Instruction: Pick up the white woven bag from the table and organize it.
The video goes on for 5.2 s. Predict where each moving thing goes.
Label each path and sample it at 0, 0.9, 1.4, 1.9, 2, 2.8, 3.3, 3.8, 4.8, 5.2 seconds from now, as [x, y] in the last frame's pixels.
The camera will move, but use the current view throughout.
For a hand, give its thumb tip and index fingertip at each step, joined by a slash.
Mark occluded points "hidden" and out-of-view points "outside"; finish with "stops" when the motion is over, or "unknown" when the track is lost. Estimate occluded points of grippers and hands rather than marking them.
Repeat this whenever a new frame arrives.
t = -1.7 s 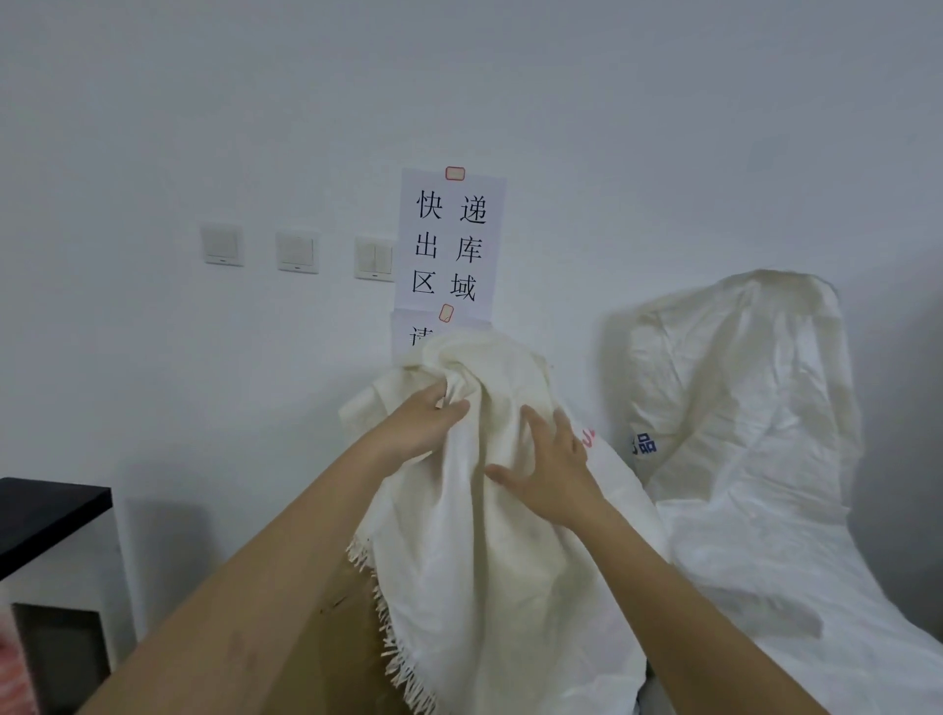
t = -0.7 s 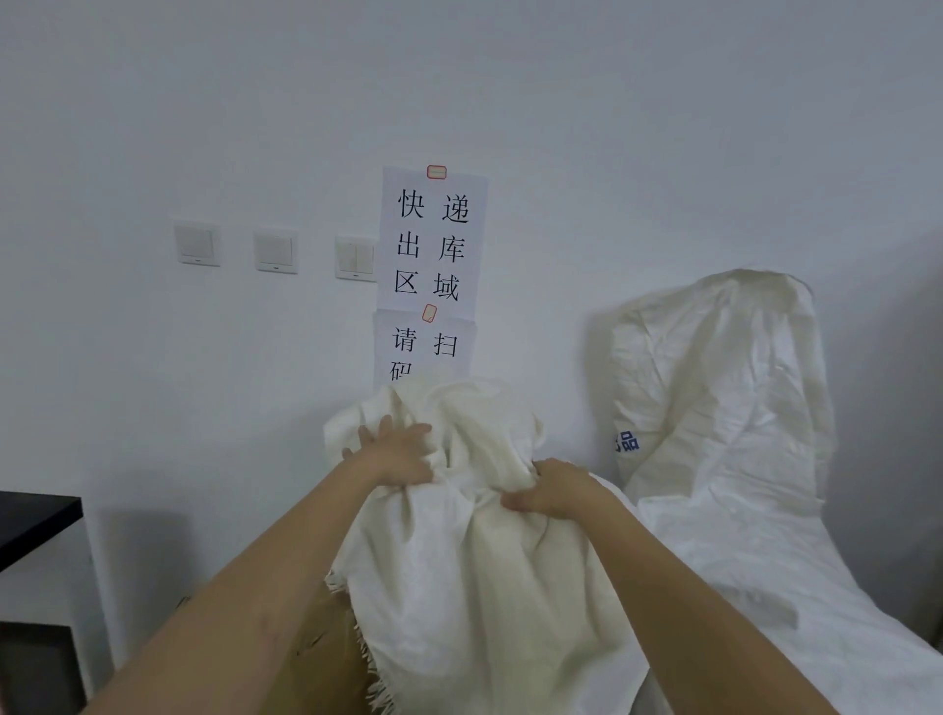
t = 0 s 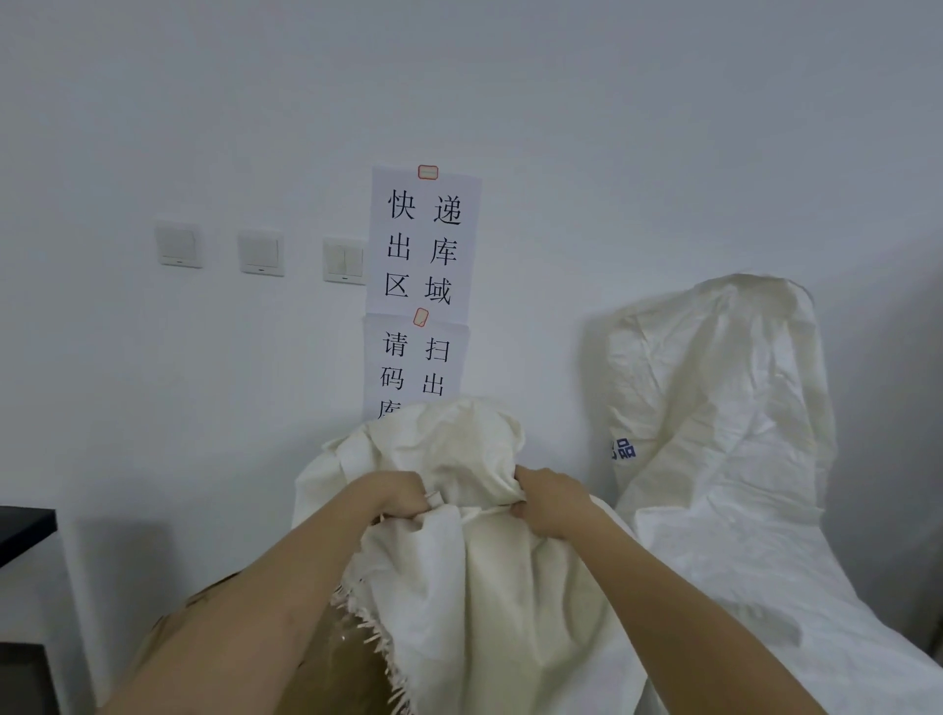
white woven bag with red and green print: [471, 553] [517, 432] [504, 516] [494, 467] [500, 485] [490, 493] [494, 523] [486, 616] [536, 510] [524, 519]
left hand: [413, 513]/[411, 517] [472, 373]/[471, 349] [452, 451]/[437, 420] [453, 364]/[441, 340] [452, 365]/[437, 339] [446, 350]/[433, 330] [390, 375]/[390, 363] [375, 473]/[423, 454] [442, 399]/[456, 392] [501, 392]/[525, 369]
right hand: [512, 500]/[515, 476] [574, 355]/[573, 332] [553, 422]/[551, 408] [554, 370]/[556, 360] [550, 378]/[552, 371] [555, 379]/[546, 371] [560, 424]/[574, 411] [498, 533]/[488, 388] [520, 368]/[525, 327] [519, 457]/[537, 404]

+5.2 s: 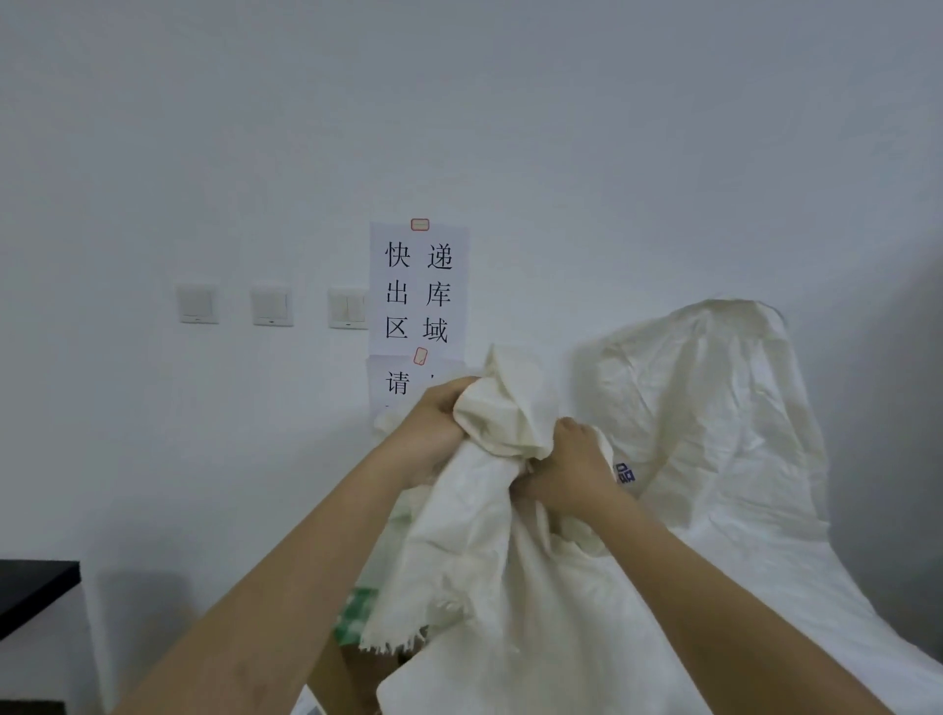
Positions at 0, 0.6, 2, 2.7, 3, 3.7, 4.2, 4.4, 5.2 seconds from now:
white woven bag with red and green print: [516, 538] [521, 449] [566, 573] [548, 444] [518, 396] [556, 366] [722, 378] [863, 448] [770, 558]
left hand: [485, 419]/[506, 397] [489, 416]/[447, 318] [520, 464]/[530, 450] [503, 410]/[477, 336] [470, 379]/[455, 321] [470, 337]/[447, 271] [555, 329]/[544, 256] [643, 379]/[620, 282] [641, 487]/[609, 412]
right hand: [509, 480]/[525, 429] [558, 335]/[556, 319] [563, 517]/[571, 482] unknown

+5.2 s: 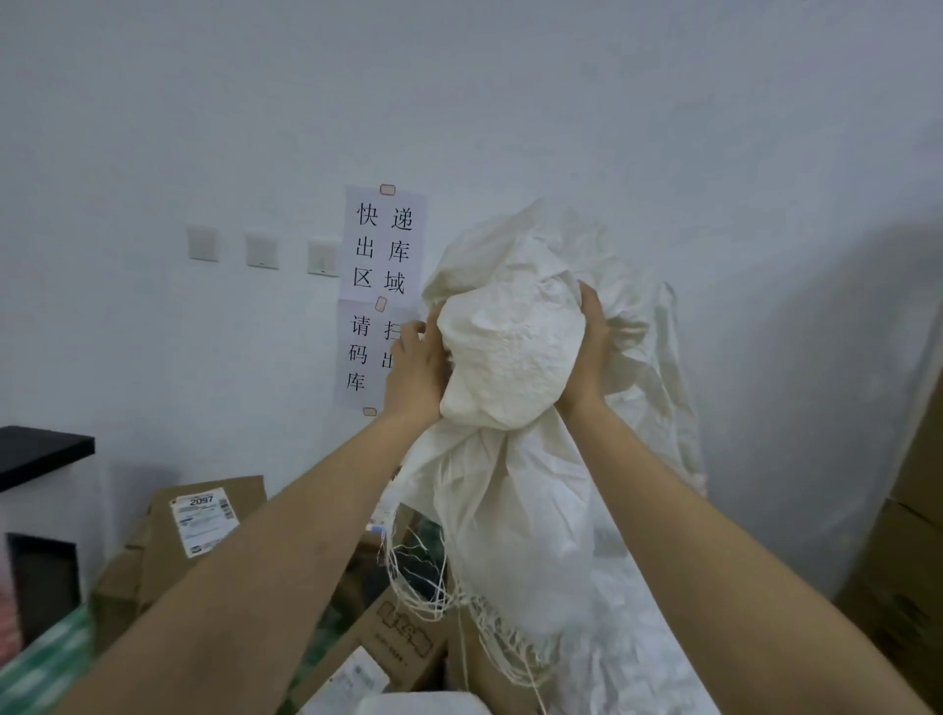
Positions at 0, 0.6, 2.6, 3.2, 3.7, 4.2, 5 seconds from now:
white woven bag with red and green print: [516, 413] [500, 372] outside outside outside outside outside
left hand: [450, 366]/[436, 313] [438, 334]/[425, 279] outside/[585, 663] outside outside outside outside/[618, 700]
right hand: [573, 295]/[549, 298] [539, 267]/[531, 267] [741, 675]/[711, 545] outside outside/[723, 664] outside/[753, 650] outside

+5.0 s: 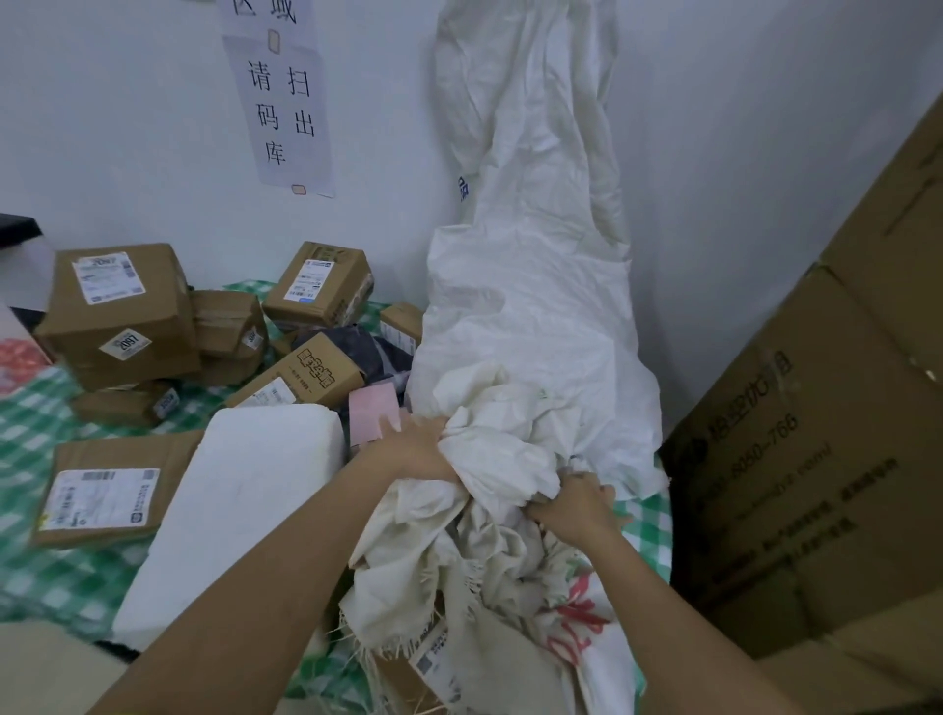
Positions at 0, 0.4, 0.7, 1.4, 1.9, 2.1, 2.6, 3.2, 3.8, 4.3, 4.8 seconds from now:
white woven bag with red and green print: [494, 523] [489, 540] [493, 459] [426, 210] outside [327, 36] [289, 53] [291, 128] [310, 213] [228, 32] outside
left hand: [471, 472]/[443, 412] [475, 494]/[458, 424] [486, 378]/[476, 313] [358, 80]/outside outside outside outside [283, 53]/[269, 65] [258, 147]/[251, 148] outside outside
right hand: [528, 508]/[547, 489] [514, 541]/[519, 508] [526, 415]/[524, 396] [453, 125]/[474, 110] outside outside outside [271, 96]/[245, 9] [393, 258]/[430, 215] [339, 67]/[347, 42] outside

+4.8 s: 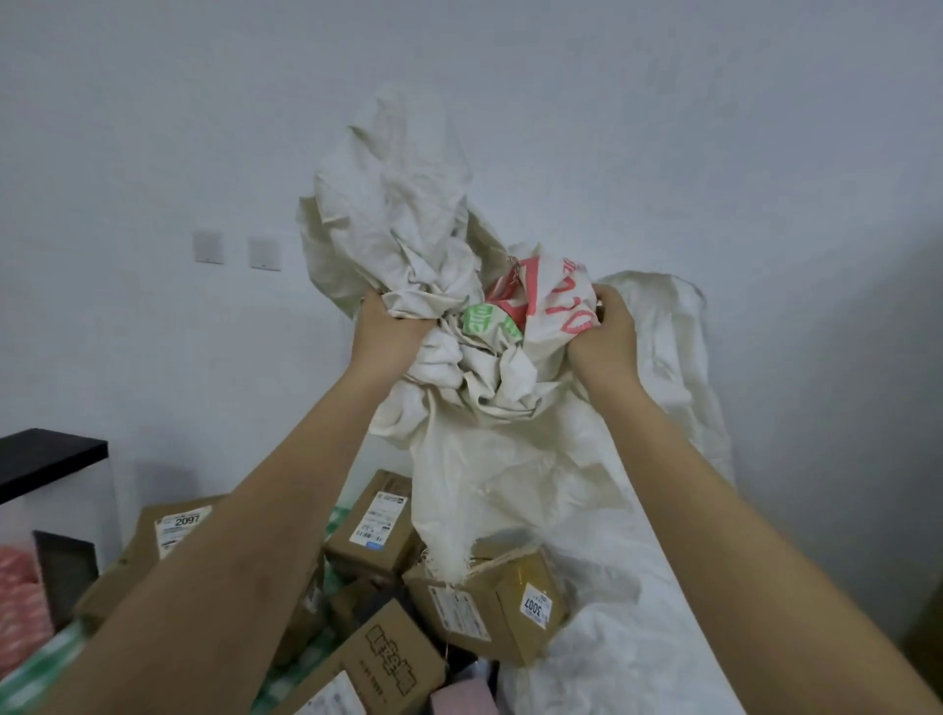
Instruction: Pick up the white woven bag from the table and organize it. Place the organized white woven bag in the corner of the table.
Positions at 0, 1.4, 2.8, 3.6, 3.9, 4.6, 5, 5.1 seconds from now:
white woven bag with red and green print: [457, 339] outside outside outside outside outside outside outside
left hand: [439, 299]/[410, 292] outside outside outside outside outside outside outside
right hand: [575, 320]/[570, 294] outside outside outside outside outside outside outside

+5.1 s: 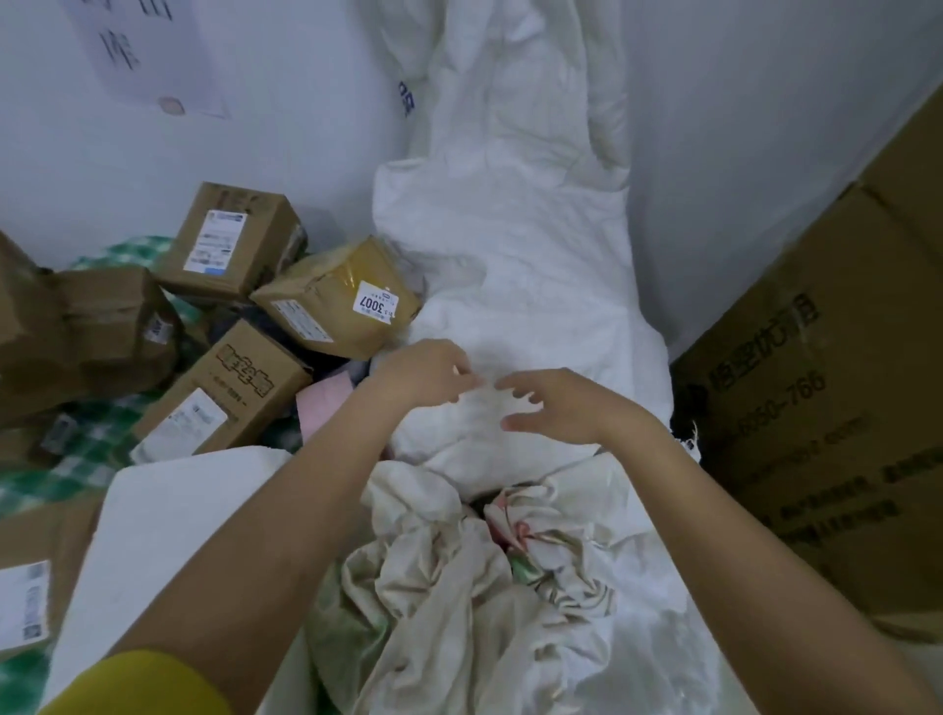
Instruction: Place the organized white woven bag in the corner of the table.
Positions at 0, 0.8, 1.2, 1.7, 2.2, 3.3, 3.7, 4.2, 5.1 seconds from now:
white woven bag with blue print: [516, 236] [516, 236] [516, 236] [516, 236] [516, 236] [516, 236] [467, 179] [482, 221] [422, 58]
cardboard box with yellow tape and 3007 label: [336, 299] [327, 292] [288, 253] [182, 341] [218, 372] hidden hidden hidden hidden
left hand: [485, 377]/[466, 388] [315, 286]/[285, 258] [257, 229]/[256, 212] [169, 217]/[194, 243] [271, 268]/[283, 266] [460, 60]/[447, 14] [466, 56]/outside [465, 20]/[445, 23] outside
right hand: [498, 420]/[492, 381] [320, 339]/[372, 241] [272, 257]/[338, 172] [166, 350]/[231, 260] [312, 303]/[322, 270] [524, 26]/outside [468, 3]/[461, 27] [484, 280]/[535, 256] outside

